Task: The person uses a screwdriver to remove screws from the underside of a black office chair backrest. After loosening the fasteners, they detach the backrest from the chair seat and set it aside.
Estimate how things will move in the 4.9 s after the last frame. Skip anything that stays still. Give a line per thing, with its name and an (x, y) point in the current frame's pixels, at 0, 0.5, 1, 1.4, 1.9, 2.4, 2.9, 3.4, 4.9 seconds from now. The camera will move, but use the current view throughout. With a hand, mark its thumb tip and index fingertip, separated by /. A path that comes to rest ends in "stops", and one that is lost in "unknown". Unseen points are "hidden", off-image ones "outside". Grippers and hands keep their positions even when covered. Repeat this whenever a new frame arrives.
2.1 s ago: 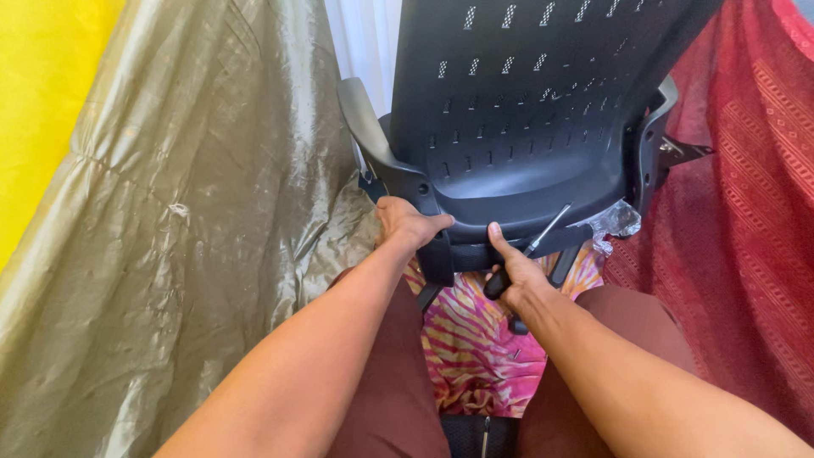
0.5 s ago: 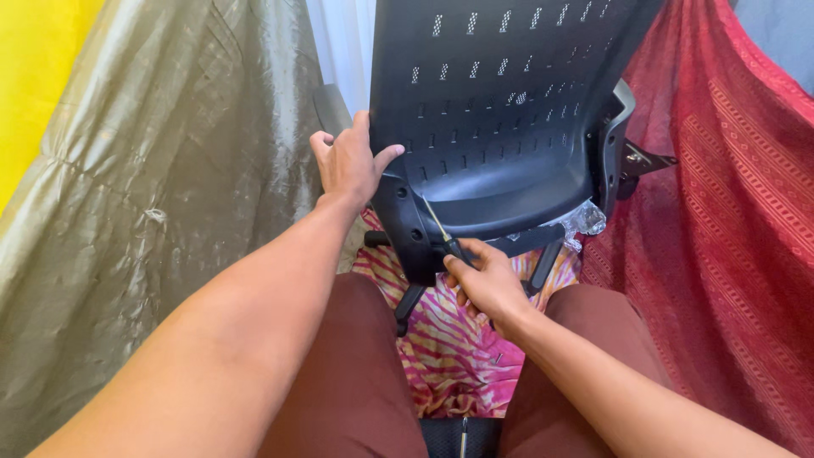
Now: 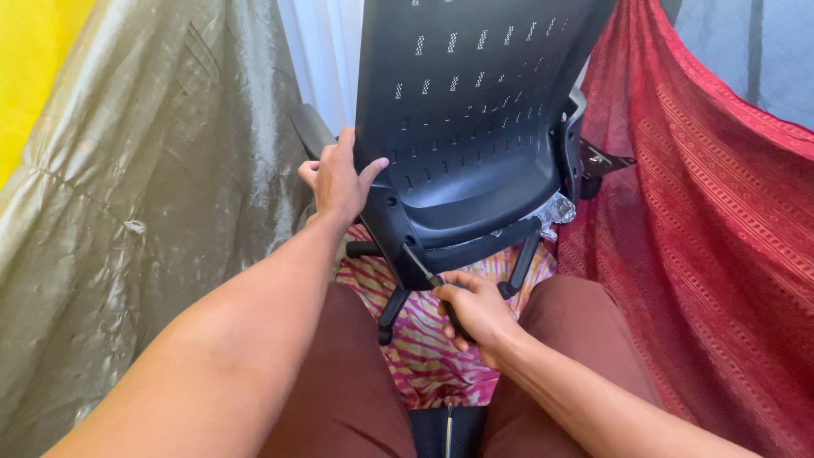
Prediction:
black-handled screwdriver: (439, 288) (444, 280) (444, 276) (444, 273) (447, 271) (451, 264) (437, 271) (444, 280) (451, 268)
right hand: (437, 290)/(434, 283) (451, 273)/(440, 278) (452, 269)/(433, 272) (446, 275)/(423, 267) (453, 269)/(432, 260) (461, 258)/(437, 251) (432, 272)/(428, 282) (444, 266)/(432, 282) (444, 253)/(439, 273)

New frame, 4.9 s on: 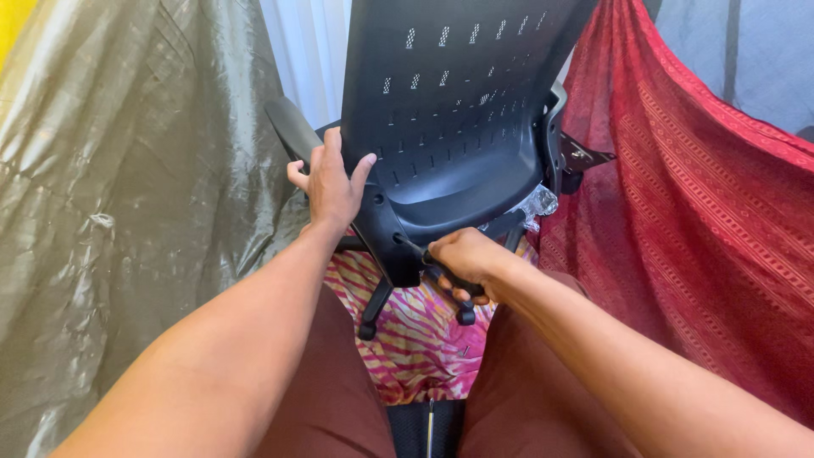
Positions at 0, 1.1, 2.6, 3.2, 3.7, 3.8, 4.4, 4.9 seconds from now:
black-handled screwdriver: (439, 265) (436, 272) (430, 276) (443, 255) (454, 260) (449, 262) (426, 254) (446, 254)
left hand: (371, 159)/(339, 125) (370, 160)/(340, 130) (376, 160)/(348, 131) (375, 159)/(344, 129) (372, 157)/(339, 127) (365, 154)/(334, 123) (365, 149)/(338, 123) (383, 152)/(358, 127)
right hand: (432, 249)/(426, 269) (429, 255)/(423, 269) (404, 265)/(415, 286) (446, 262)/(433, 250) (423, 233)/(436, 251) (416, 233)/(428, 253) (413, 216)/(412, 248) (426, 214)/(433, 249)

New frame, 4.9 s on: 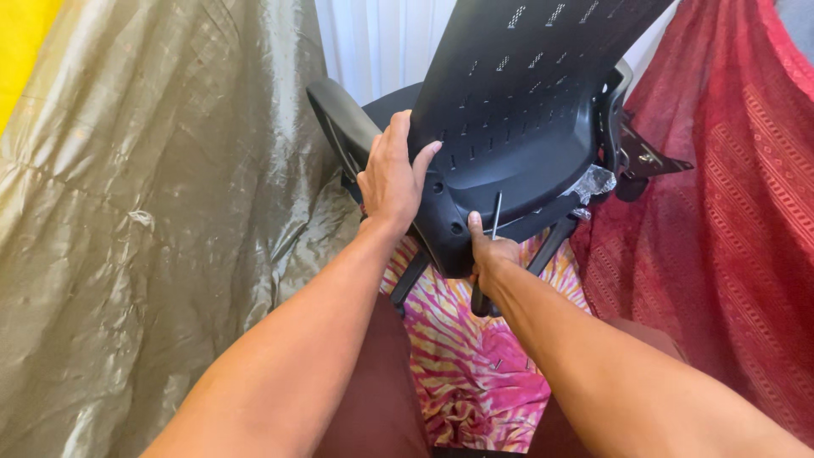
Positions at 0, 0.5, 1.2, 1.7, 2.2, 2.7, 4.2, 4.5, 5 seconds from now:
black-handled screwdriver: (488, 257) (484, 257) (467, 270) (473, 290) (462, 290) (468, 286) (461, 283) stops
left hand: (436, 144)/(412, 114) (434, 146)/(377, 102) (427, 185)/(421, 193) (426, 185)/(414, 189) stops
right hand: (470, 212)/(475, 250) (464, 219)/(469, 251) (444, 256)/(454, 268) (472, 278)/(463, 279) (467, 283)/(457, 282) (479, 280)/(457, 277) (465, 268)/(447, 293) stops

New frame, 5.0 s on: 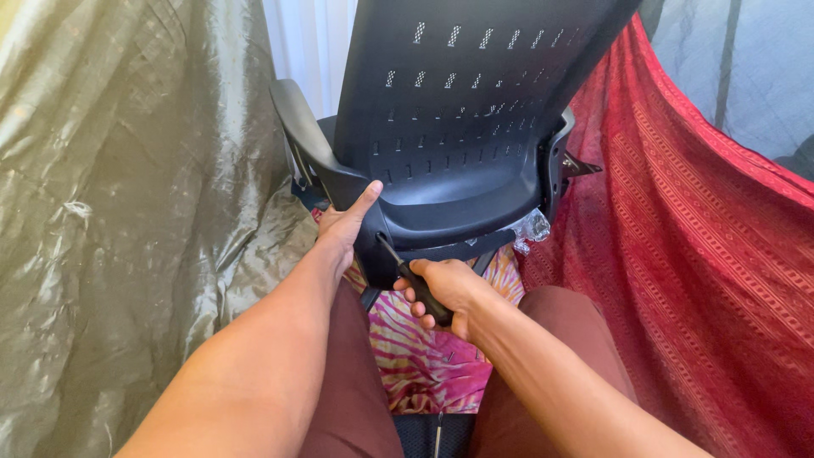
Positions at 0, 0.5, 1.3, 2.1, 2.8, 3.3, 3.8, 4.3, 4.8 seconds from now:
black-handled screwdriver: (412, 276) (413, 278) (421, 284) (423, 286) (414, 282) (414, 280) (423, 267) stops
right hand: (416, 263)/(402, 288) (404, 265)/(410, 290) (415, 279)/(426, 281) (434, 275)/(421, 294) (425, 278)/(400, 288) (420, 276)/(396, 278) (428, 263)/(405, 271) (426, 258)/(405, 268) (413, 274)/(424, 250)

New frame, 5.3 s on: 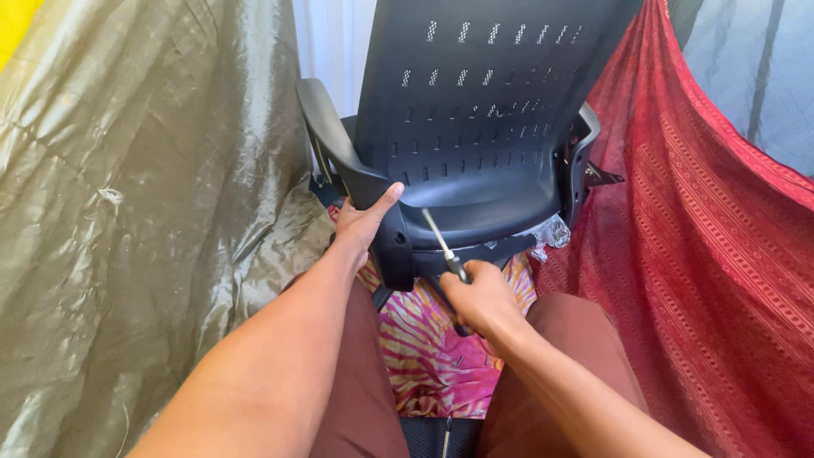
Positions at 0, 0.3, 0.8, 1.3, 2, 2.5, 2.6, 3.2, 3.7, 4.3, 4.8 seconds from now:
black-handled screwdriver: (455, 267) (477, 247) (477, 244) (444, 248) (468, 253) (457, 252) (455, 252) (467, 253) (469, 260) (449, 289) (451, 273)
black office chair: (463, 142) (471, 145) (470, 150) (472, 147) (484, 145) (471, 144) (469, 145) (478, 148) (462, 145) stops
left hand: (398, 190)/(385, 191) (410, 189)/(354, 177) (401, 139)/(372, 117) (410, 129)/(388, 100) (425, 143)/(389, 110) (392, 168)/(370, 196) (391, 165)/(371, 195) (433, 209)/(378, 209) (420, 202)/(402, 197) (414, 196)/(394, 192) (413, 195)/(396, 193)
right hand: (447, 278)/(455, 295) (445, 234)/(458, 251) (433, 241)/(461, 254) (430, 232)/(419, 261) (456, 234)/(451, 270) (441, 233)/(435, 270) (440, 231)/(434, 269) (452, 232)/(448, 272) (453, 247)/(465, 263) (457, 280)/(446, 292) (458, 266)/(440, 270)

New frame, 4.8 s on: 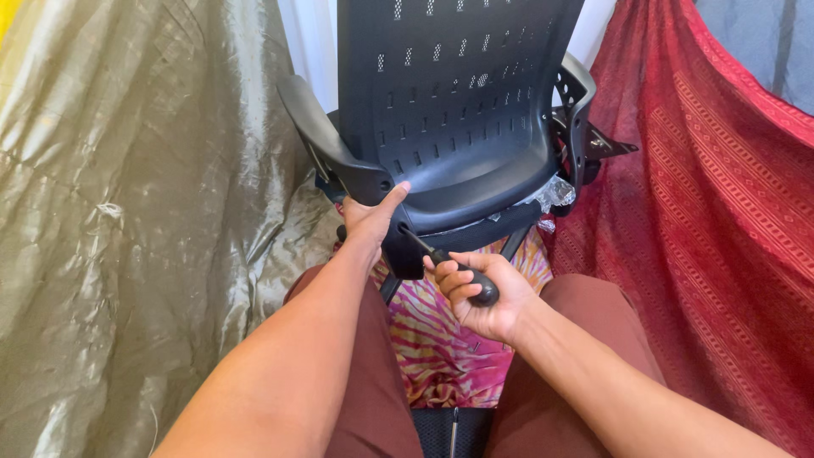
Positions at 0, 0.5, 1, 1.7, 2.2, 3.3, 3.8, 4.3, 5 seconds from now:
black-handled screwdriver: (446, 262) (446, 260) (439, 256) (440, 254) (432, 273) stops
left hand: (406, 186)/(389, 186) (407, 188)/(390, 187) (406, 187)/(390, 186) (406, 188)/(389, 186) (406, 187)/(371, 189) (401, 187)/(389, 189) stops
right hand: (454, 254)/(435, 260) (452, 250)/(434, 252) (444, 246)/(426, 247) (443, 244)/(427, 245) (426, 261)/(437, 287) (441, 268)/(420, 286) (439, 269)/(423, 266) (444, 270)/(430, 265) (441, 261)/(420, 278)

